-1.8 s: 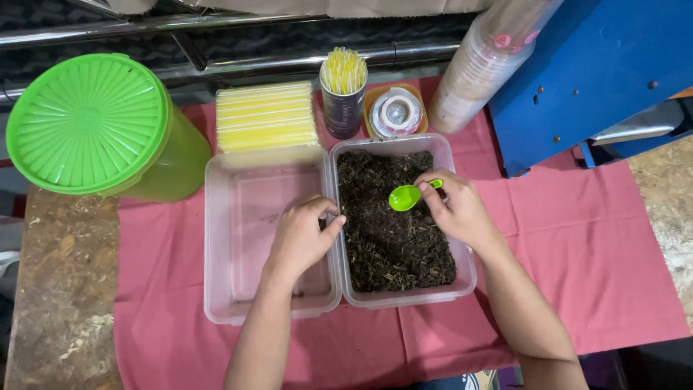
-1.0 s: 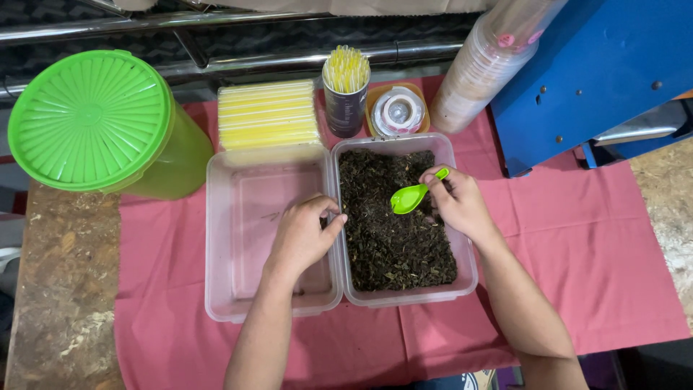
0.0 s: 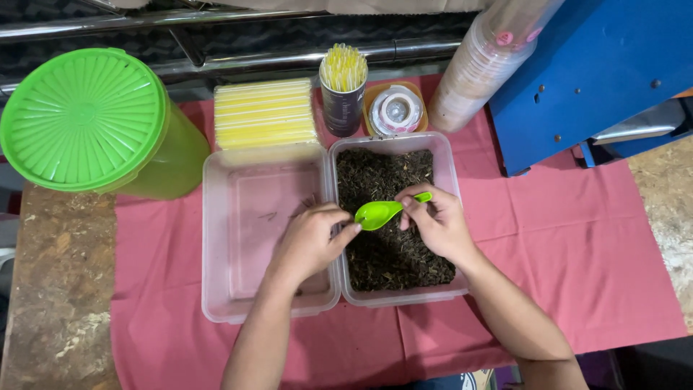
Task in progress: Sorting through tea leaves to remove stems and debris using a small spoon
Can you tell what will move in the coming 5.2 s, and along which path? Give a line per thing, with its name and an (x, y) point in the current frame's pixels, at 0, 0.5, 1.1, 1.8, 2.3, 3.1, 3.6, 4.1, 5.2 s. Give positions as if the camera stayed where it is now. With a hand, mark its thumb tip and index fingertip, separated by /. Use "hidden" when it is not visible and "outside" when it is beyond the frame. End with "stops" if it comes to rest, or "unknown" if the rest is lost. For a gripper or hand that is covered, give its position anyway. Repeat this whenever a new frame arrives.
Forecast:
green plastic spoon: (384, 211) (383, 212) (390, 199) (388, 192) (412, 215) (395, 226) (426, 212) (407, 218) (409, 191)
left hand: (357, 222)/(355, 223) (351, 225)/(350, 229) (351, 219)/(350, 218) (331, 227)/(331, 229) (336, 232)/(334, 202) (331, 238)/(331, 201) (333, 233)/(331, 201) stops
right hand: (404, 200)/(396, 200) (402, 200)/(394, 200) (413, 192)/(404, 191) (411, 193)/(399, 189) (427, 199)/(419, 211) (397, 209)/(397, 215) (430, 201)/(430, 203) (404, 203)/(406, 206) (425, 186)/(416, 184)

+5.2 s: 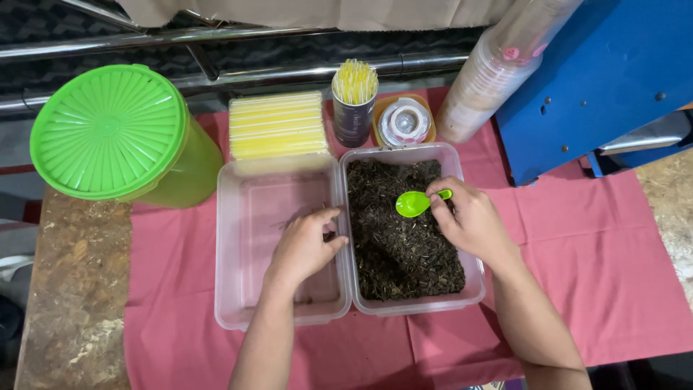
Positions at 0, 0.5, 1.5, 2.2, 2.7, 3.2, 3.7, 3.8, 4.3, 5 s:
green plastic spoon: (418, 202) (413, 201) (406, 215) (398, 215) (395, 217) (399, 212) (403, 191) (396, 191) (385, 198) (398, 195)
left hand: (341, 240)/(340, 214) (343, 241)/(343, 213) (344, 239)/(344, 212) (362, 238)/(362, 224) (361, 237)/(361, 224) (361, 234)/(361, 230) (359, 228)/(361, 225) (358, 227)/(359, 224) (356, 228)/(359, 225) (341, 220)/(347, 218)
right hand: (435, 196)/(425, 194) (428, 195)/(421, 192) (419, 196)/(413, 201) (418, 197)/(411, 199) (413, 205)/(405, 205) (418, 203)/(410, 202) (420, 205)/(406, 196) (416, 207)/(401, 198) (406, 207)/(394, 200) (417, 204)/(408, 199)

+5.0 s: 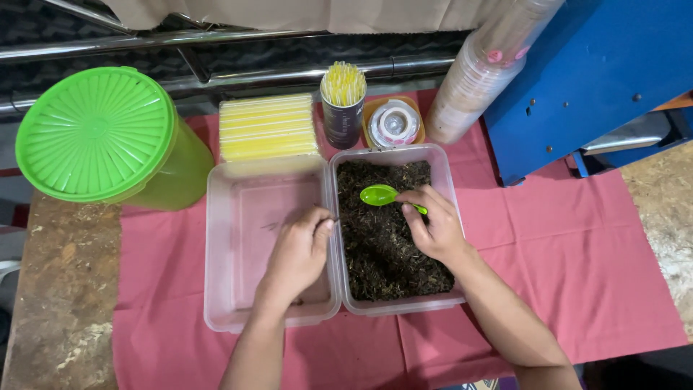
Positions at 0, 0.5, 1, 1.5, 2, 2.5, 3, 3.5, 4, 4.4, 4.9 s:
left hand: (329, 220)/(335, 219) (306, 232)/(307, 238) (308, 229)/(305, 231) (345, 220)/(349, 214) (356, 216)/(357, 210) (354, 216)/(354, 211) (356, 215)/(355, 212) (356, 218)/(357, 212) (359, 221)/(359, 216) (350, 220)/(356, 209) (343, 209)/(345, 209)

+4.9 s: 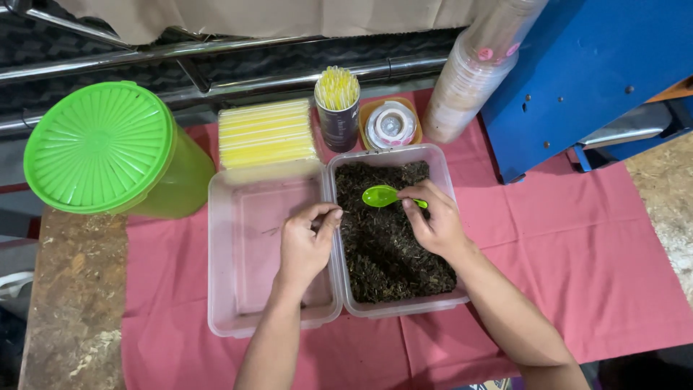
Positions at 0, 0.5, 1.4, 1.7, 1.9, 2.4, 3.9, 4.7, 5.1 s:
green plastic spoon: (387, 196) (387, 195) (393, 191) (389, 194) (387, 195) (385, 204) stops
left hand: (339, 212)/(342, 211) (330, 211)/(329, 216) (317, 216)/(311, 227) (318, 221)/(309, 234) (322, 226)/(310, 237) (339, 229)/(337, 216) (359, 221)/(356, 217) (357, 215)/(354, 216) (355, 212)/(356, 213)
right hand: (405, 200)/(397, 196) (407, 197)/(398, 194) (415, 193)/(405, 191) (410, 197)/(401, 194) (409, 199)/(398, 196) (399, 206)/(392, 204) (392, 213)/(385, 211) stops

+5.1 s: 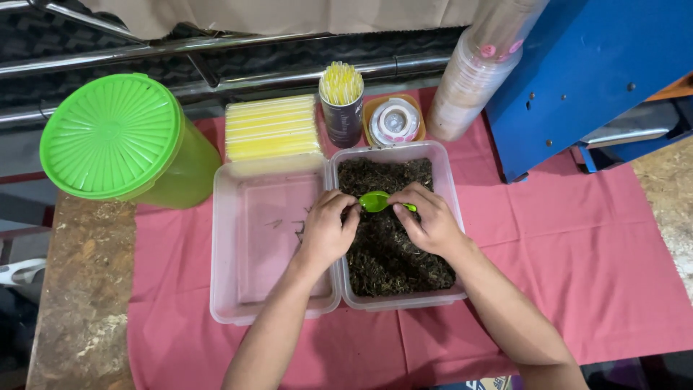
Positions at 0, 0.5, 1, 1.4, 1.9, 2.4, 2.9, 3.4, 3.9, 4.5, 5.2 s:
green plastic spoon: (381, 202) (381, 202) (381, 202) (379, 202) (380, 202) (380, 202) (379, 202) (378, 200) (384, 190) (407, 190) (432, 188)
left hand: (357, 206)/(358, 207) (356, 209)/(361, 207) (355, 208)/(357, 206) (354, 205)/(354, 215) (361, 208)/(363, 207) (353, 205)/(361, 203) (347, 216)/(352, 210) (320, 217)/(322, 209) (310, 224)/(316, 219) (343, 228)/(340, 208) (340, 227)/(338, 205)
right hand: (394, 205)/(385, 202) (395, 204)/(386, 201) (395, 205)/(386, 201) (394, 205)/(386, 202) (394, 205)/(385, 202) (393, 206)/(386, 202) (392, 206)/(387, 203) (396, 201)/(388, 200) (406, 193)/(396, 191) (426, 183)/(417, 187) (443, 174)/(442, 180)

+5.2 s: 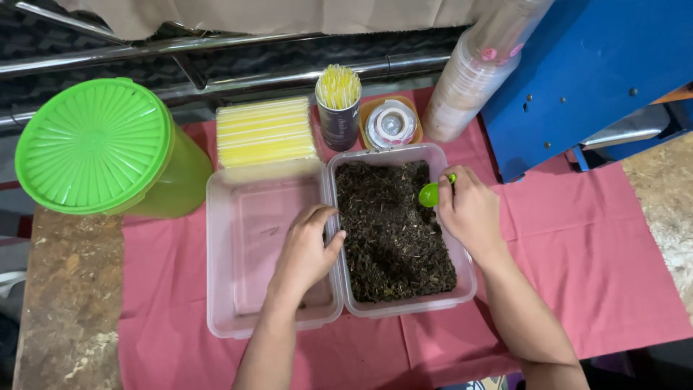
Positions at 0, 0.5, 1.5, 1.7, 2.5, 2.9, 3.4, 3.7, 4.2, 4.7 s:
green plastic spoon: (433, 192) (430, 197) (426, 201) (424, 198) (387, 212) (384, 215) (384, 216) (385, 216) (388, 204) (386, 205)
left hand: (342, 233)/(339, 211) (339, 229)/(338, 213) (339, 228)/(337, 217) (338, 229)/(337, 218) (357, 226)/(353, 212) (354, 223)/(353, 219) (356, 223)/(354, 222) (354, 226)/(354, 226) (357, 222)/(359, 221) (360, 222)/(363, 221)
right hand: (444, 177)/(443, 183) (444, 178)/(440, 181) (441, 182)/(433, 185) (442, 179)/(432, 181) (409, 197)/(399, 202) (406, 198)/(395, 205) (405, 200)/(394, 206) (405, 202)/(395, 210) (407, 206)/(399, 206) (405, 208)/(396, 207)

